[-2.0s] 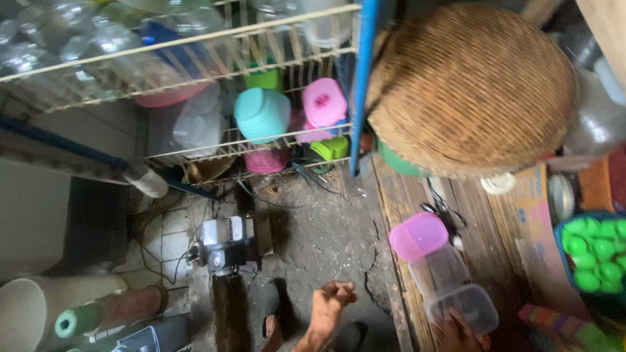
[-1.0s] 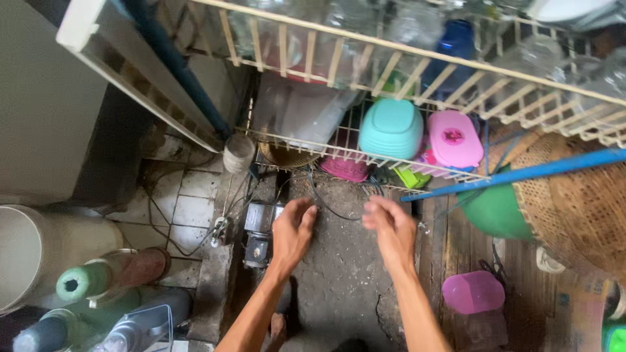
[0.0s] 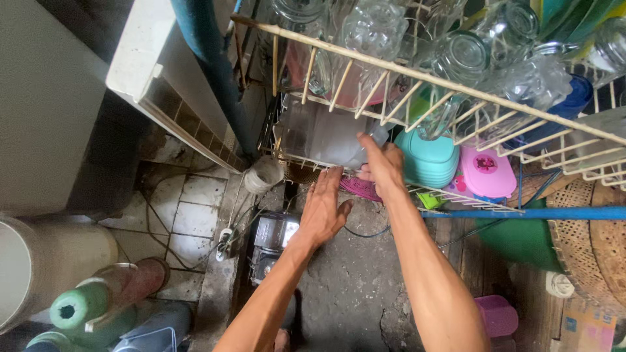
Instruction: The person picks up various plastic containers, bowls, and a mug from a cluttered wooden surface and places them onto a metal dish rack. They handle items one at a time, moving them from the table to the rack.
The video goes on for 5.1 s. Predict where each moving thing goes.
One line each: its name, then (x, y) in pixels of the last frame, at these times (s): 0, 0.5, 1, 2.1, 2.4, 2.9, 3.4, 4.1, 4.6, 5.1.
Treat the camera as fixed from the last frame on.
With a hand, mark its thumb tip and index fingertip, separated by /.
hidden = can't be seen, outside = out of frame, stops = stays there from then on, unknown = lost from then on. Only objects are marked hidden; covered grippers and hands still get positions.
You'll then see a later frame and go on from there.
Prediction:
clear divided plastic tray: (372, 133) (389, 154) (399, 185) (443, 311) (447, 334) outside outside outside stops
left hand: (349, 203)/(337, 166) (344, 201)/(329, 168) (345, 205)/(341, 198) (414, 330)/(411, 320) (421, 343)/(414, 332) outside/(435, 348) outside outside outside/(426, 351) (387, 315)/(385, 314)
right hand: (361, 136)/(369, 146) (414, 139)/(399, 148) (440, 212)/(421, 201) outside outside outside outside outside outside (496, 343)/(495, 335)

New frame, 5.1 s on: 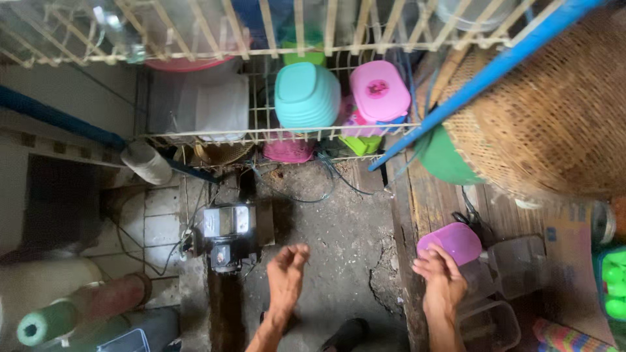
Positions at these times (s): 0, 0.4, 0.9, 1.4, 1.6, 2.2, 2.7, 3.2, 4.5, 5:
clear rectangular plastic container: hidden hidden hidden hidden hidden (277, 64) (314, 124) (369, 210) (515, 306) (528, 292)
left hand: (303, 250)/(306, 252) (269, 196)/(263, 189) (266, 152)/(246, 122) (260, 153)/(246, 119) (256, 153)/(246, 118) (259, 158)/(245, 121) (263, 156)/(247, 132) (316, 247)/(320, 245) (475, 314)/(469, 303) (447, 323)/(443, 317)
right hand: (432, 253)/(432, 246) (379, 191)/(378, 183) (291, 105)/(291, 99) (255, 69)/(262, 61) (261, 65)/(263, 59) (292, 76)/(296, 72) (340, 167)/(345, 155) (377, 267)/(382, 257) (491, 346)/(489, 339) (505, 325)/(501, 323)

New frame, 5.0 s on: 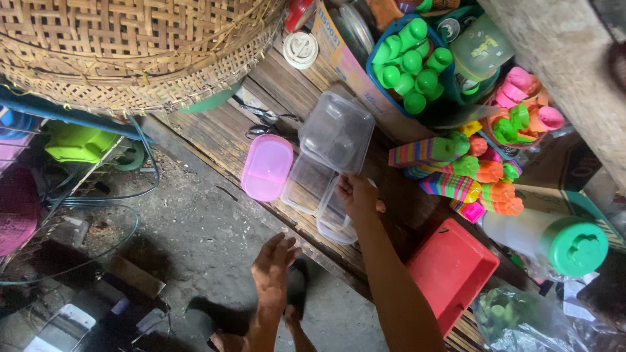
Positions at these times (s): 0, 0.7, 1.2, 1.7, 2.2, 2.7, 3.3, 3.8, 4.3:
left hand: (282, 243)/(283, 236) (255, 257)/(259, 248) (212, 292)/(224, 280) outside outside outside outside outside outside
right hand: (351, 174)/(348, 174) (347, 181)/(347, 177) (329, 227)/(325, 222) (227, 249)/(225, 235) outside outside outside unknown

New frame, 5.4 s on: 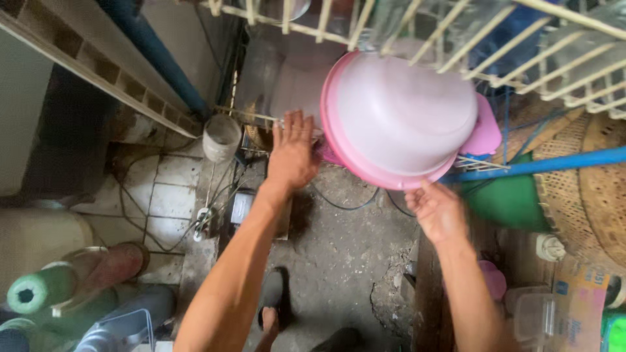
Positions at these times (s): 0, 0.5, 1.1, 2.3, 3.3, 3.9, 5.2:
nested white and pink plastic basins: (401, 115) (410, 170) (427, 240) (404, 274) (372, 279) (356, 255) (364, 254)
small grey scrap: hidden (457, 127) (457, 127) (371, 237) (337, 246) (299, 232) hidden
left hand: (321, 155)/(307, 113) (344, 215)/(334, 198) (414, 274)/(374, 246) (403, 266)/(404, 246) (354, 255)/(351, 253) (303, 235)/(306, 232) (310, 256)/(320, 263)
right hand: (427, 180)/(420, 182) (442, 244)/(431, 239) (466, 316)/(451, 309) (439, 338)/(428, 329) (405, 326)/(399, 323) (382, 296)/(378, 296) (384, 298)/(375, 298)

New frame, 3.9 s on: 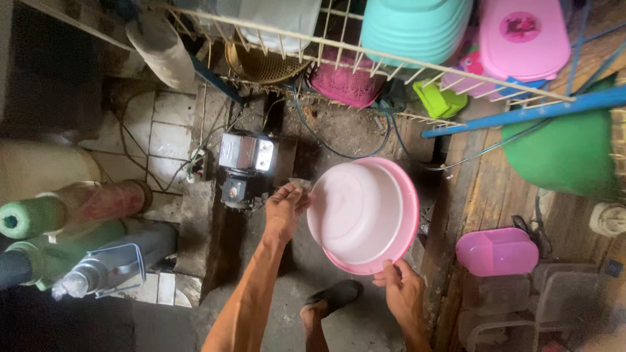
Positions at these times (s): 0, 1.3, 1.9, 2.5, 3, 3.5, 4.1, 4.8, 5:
nested white and pink plastic basins: (363, 216) (373, 213) (486, 307) outside hidden hidden hidden hidden hidden
left hand: (299, 188)/(303, 186) (309, 214)/(322, 223) (365, 313)/(370, 296) outside outside unknown
right hand: (388, 263)/(384, 263) (389, 265)/(380, 265) outside outside unknown

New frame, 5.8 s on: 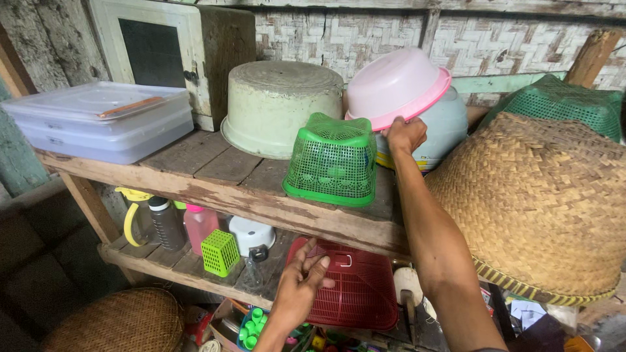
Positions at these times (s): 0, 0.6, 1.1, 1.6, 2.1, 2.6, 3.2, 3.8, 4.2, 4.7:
left hand: (325, 260)/(313, 240) (309, 267)/(302, 248) outside outside outside outside unknown
right hand: (401, 116)/(399, 122) (398, 122)/(406, 122) (350, 264)/(351, 266) outside outside outside outside outside outside outside

